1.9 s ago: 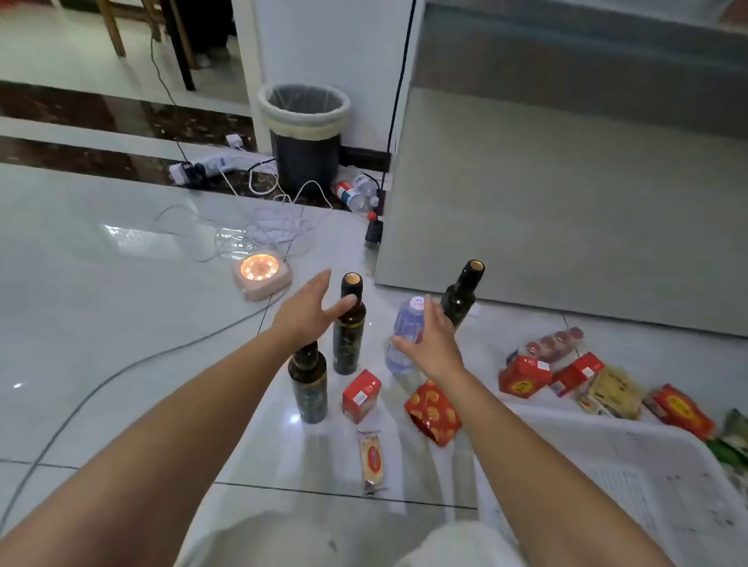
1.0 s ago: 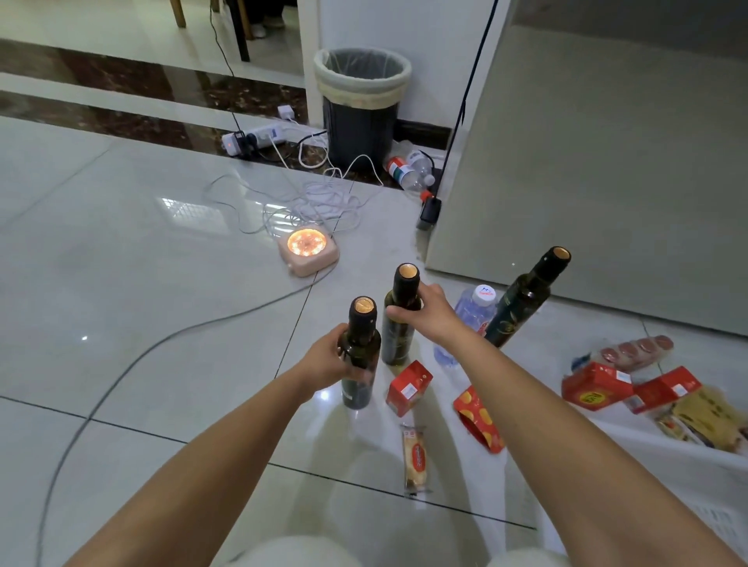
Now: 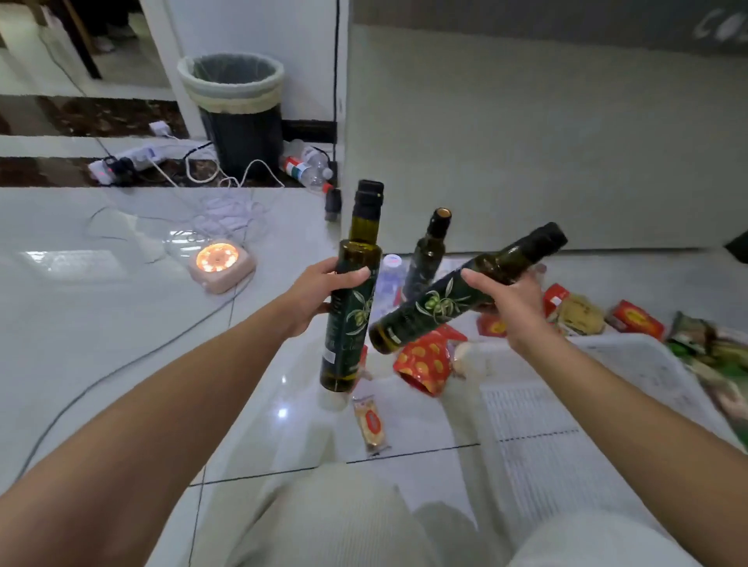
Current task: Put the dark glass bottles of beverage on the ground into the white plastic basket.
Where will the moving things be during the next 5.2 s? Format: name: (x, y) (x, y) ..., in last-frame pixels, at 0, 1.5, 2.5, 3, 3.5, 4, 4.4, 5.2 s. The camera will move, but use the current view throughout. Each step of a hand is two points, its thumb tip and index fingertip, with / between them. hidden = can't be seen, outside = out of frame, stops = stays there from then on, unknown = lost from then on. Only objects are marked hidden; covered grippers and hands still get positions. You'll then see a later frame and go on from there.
dark glass bottle: (351, 298) (530, 450) stops
dark glass bottle: (458, 292) (579, 472) stops
dark glass bottle: (427, 257) (427, 257) (421, 266) (436, 284) (612, 310) (594, 401) (536, 420) (547, 430)
clear plastic water bottle: (389, 286) (389, 286) (387, 288) (384, 296) (465, 273) (520, 346) (511, 371) (508, 399)
left hand: (367, 271)/(366, 265) (419, 253)/(414, 223) (403, 290)/(376, 268) (400, 284)/(378, 267) (471, 243)/(459, 238) (555, 299)/(552, 308) (554, 335)/(548, 348) (450, 289)/(441, 276)
right hand: (463, 271)/(483, 264) (520, 309)/(533, 317) (411, 264)/(430, 243) (425, 288)/(443, 272) (620, 302)/(642, 301) (626, 399)/(623, 403) (565, 410)/(554, 411) (562, 352)/(576, 368)

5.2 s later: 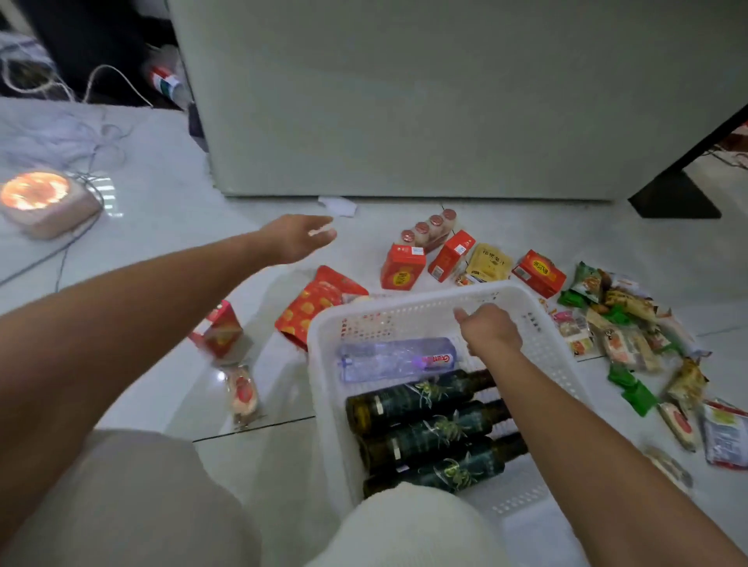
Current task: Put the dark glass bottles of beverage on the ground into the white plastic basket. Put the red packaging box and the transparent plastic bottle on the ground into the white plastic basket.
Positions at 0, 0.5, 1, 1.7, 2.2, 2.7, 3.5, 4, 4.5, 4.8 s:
red drink carton: (217, 329) (217, 329) (223, 311) (217, 325) (288, 236) (410, 408) stops
red snack pouch with yellow pattern: (316, 304) (316, 304) (322, 295) (286, 340) (380, 250) (511, 419) (500, 427) stops
red drink carton: (402, 267) (402, 267) (402, 267) (402, 267) (402, 267) (402, 267) (402, 267) (402, 267) (390, 270) (335, 269)
left hand: (334, 233)/(329, 219) (196, 356)/(171, 286) (230, 323)/(229, 287) (216, 335)/(196, 312) (288, 196)/(271, 197) (431, 341)/(419, 315) (374, 266)/(357, 211) (411, 274)/(417, 236) (394, 275)/(386, 244) (337, 253)/(337, 232)
right hand: (459, 307)/(474, 324) (213, 348)/(234, 318) (272, 327)/(308, 302) (251, 343)/(281, 333) (356, 258)/(374, 241) (510, 427)/(541, 420) (441, 266)/(454, 247) (442, 267)/(461, 227) (437, 266)/(451, 241) (436, 260)/(462, 240)

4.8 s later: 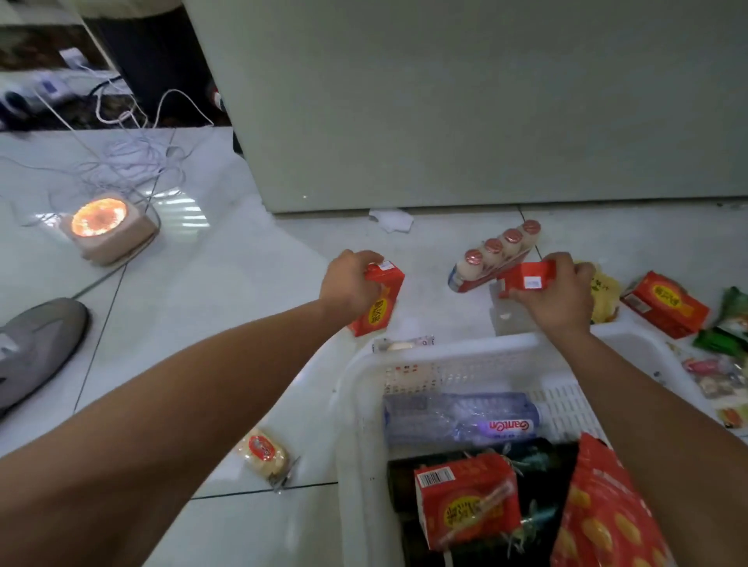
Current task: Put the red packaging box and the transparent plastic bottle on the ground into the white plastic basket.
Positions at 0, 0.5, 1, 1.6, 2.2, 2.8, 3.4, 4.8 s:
red drink carton: (378, 298) (462, 367) (421, 420) stops
red drink carton: (527, 278) (670, 399) (633, 487) stops
pack of small yogurt drink bottles: (496, 255) (496, 255) (496, 255) (496, 255) (493, 251) (456, 288) (421, 307) (338, 297)
white plastic basket: (520, 462) (520, 462) (520, 462) (520, 462) (520, 462) (520, 462) (520, 462) (531, 494)
left hand: (377, 282)/(379, 255) (465, 322)/(482, 315) (323, 287)/(326, 224) (408, 299)/(406, 233) (399, 287)/(393, 233) (379, 306)/(365, 247) (328, 338)/(317, 269) (364, 409)/(347, 393)
right hand: (508, 289)/(545, 262) (692, 350)/(692, 373) (590, 379)/(619, 384) (565, 309)/(584, 277) (474, 284)/(457, 240) (434, 304)/(422, 292) (454, 308)/(443, 286) (736, 507)/outside

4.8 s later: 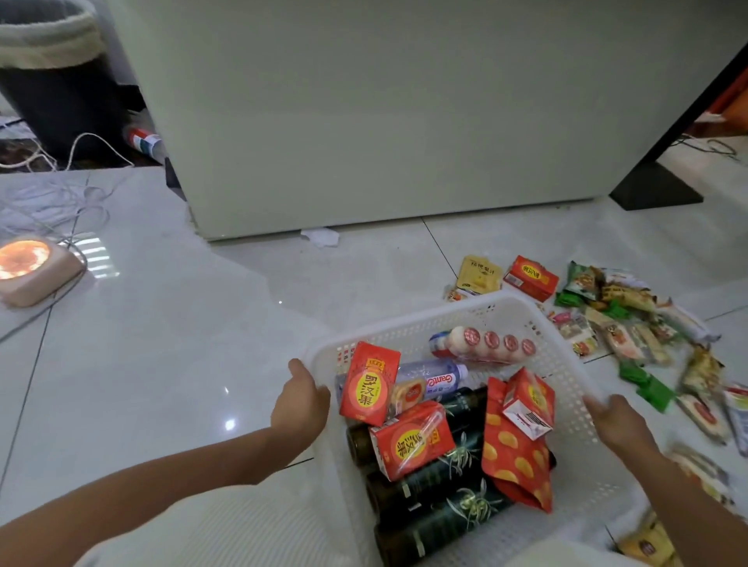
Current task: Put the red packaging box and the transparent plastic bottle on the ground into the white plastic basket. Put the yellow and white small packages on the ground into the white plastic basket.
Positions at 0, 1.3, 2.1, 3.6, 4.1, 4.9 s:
white plastic basket: (462, 433) (211, 391) stops
small clear cracker packet: (460, 296) (460, 296) (460, 296) (456, 296) (272, 291) hidden
white and orange snack bag: hidden (516, 300) (516, 300) (502, 327) (344, 265) (328, 327)
left hand: (321, 385)/(304, 376) (64, 318)/(56, 299) (430, 315)/(419, 277) (453, 300)/(446, 287) (287, 293)/(251, 296) (518, 332)/(506, 291)
right hand: (584, 397)/(602, 414) (395, 317)/(392, 351) (515, 333)/(525, 296) (502, 342)/(513, 328) (343, 281)/(353, 253) (676, 395)/(695, 393)

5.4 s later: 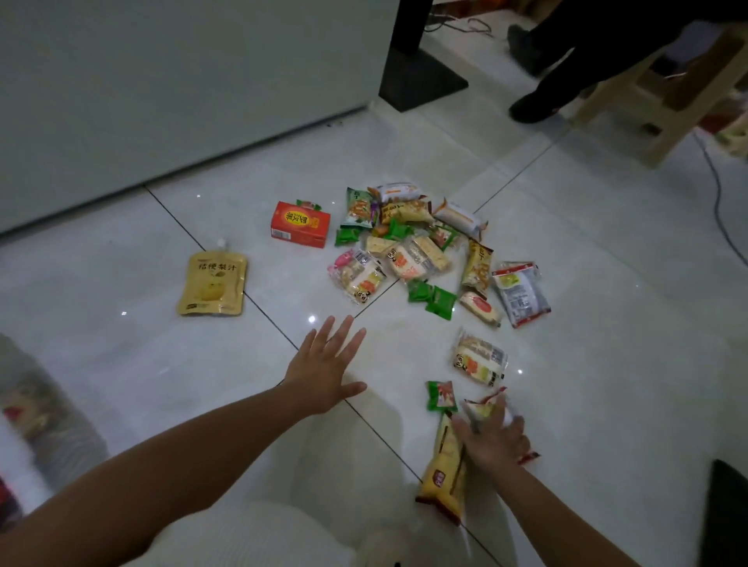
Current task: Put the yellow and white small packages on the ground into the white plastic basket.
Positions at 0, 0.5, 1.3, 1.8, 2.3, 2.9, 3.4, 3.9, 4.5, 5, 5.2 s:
silver snack packet with red edges: (497, 423) (350, 335) (348, 362) (305, 354) outside outside stops
yellow and brown snack bag: (444, 470) (444, 470) (391, 378) (371, 352) outside outside stops
yellow spouted drink pouch: (214, 282) (214, 282) (214, 282) (214, 282) (214, 282) (214, 282) (214, 282) (219, 300) (145, 297) outside outside
clear biscuit packet: (479, 358) (479, 358) (479, 358) (479, 358) (479, 358) (479, 358) (425, 317) (404, 339) (309, 303) outside outside
small green snack packet: (441, 395) (310, 327) (282, 322) stops
left hand: (367, 382)/(363, 325) (298, 384)/(282, 325) (334, 393)/(343, 349) (282, 374)/(274, 324) outside (157, 299)/(75, 247) (237, 315)/(203, 265) (231, 319)/(213, 305) (128, 305)/(111, 295) outside outside
right hand: (453, 413)/(501, 395) (343, 360)/(353, 311) (389, 356)/(419, 362) (367, 367)/(388, 355) outside (421, 298)/(442, 303) (420, 315)/(443, 318) (391, 344)/(405, 349) (311, 303)/(315, 286) outside (28, 304)/(93, 284)

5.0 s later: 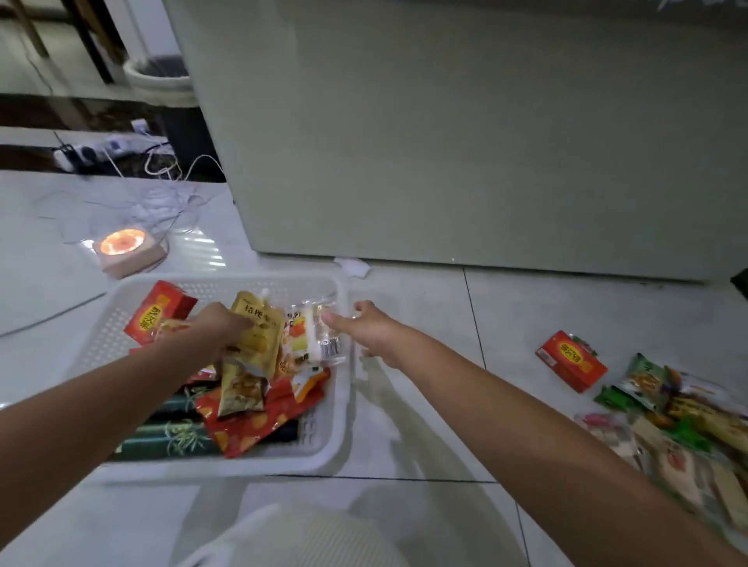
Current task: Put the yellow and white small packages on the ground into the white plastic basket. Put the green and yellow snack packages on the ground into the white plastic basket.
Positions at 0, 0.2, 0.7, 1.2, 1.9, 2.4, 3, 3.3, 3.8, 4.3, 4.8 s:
white plastic basket: (216, 374) (216, 374) (216, 374) (216, 374) (216, 374) (216, 374) (216, 374) (216, 374) (216, 374) (216, 374) (326, 370)
clear biscuit packet: (684, 476) (684, 476) (684, 476) (695, 469) (646, 473) (645, 490) (614, 434) (488, 325) (287, 340) stops
red drink carton: (572, 360) (572, 360) (572, 360) (572, 360) (572, 360) (573, 366) (492, 370) (364, 282) (291, 341) (204, 412) (204, 412)
clear biscuit packet: (609, 443) (609, 443) (609, 443) (609, 443) (609, 443) (609, 443) (609, 443) (609, 443) (609, 443) (584, 443) (588, 443)
left hand: (254, 321)/(236, 326) (262, 303)/(229, 288) (422, 315)/(418, 274) (524, 364)/(534, 314) (558, 378)/(590, 331) (559, 371)/(584, 345) (503, 384)/(479, 359) (372, 291)/(341, 291) (258, 320)/(209, 307) (351, 360)/(337, 329) (421, 358)/(411, 331)
right hand: (322, 312)/(350, 308) (402, 321)/(423, 324) (659, 391)/(671, 410) (678, 463)/(718, 485) (626, 464)/(658, 480) (623, 479)/(649, 490) (608, 421)/(628, 432) (476, 319)/(481, 321) (373, 304)/(385, 315) (573, 428)/(573, 435) (613, 430)/(615, 428)

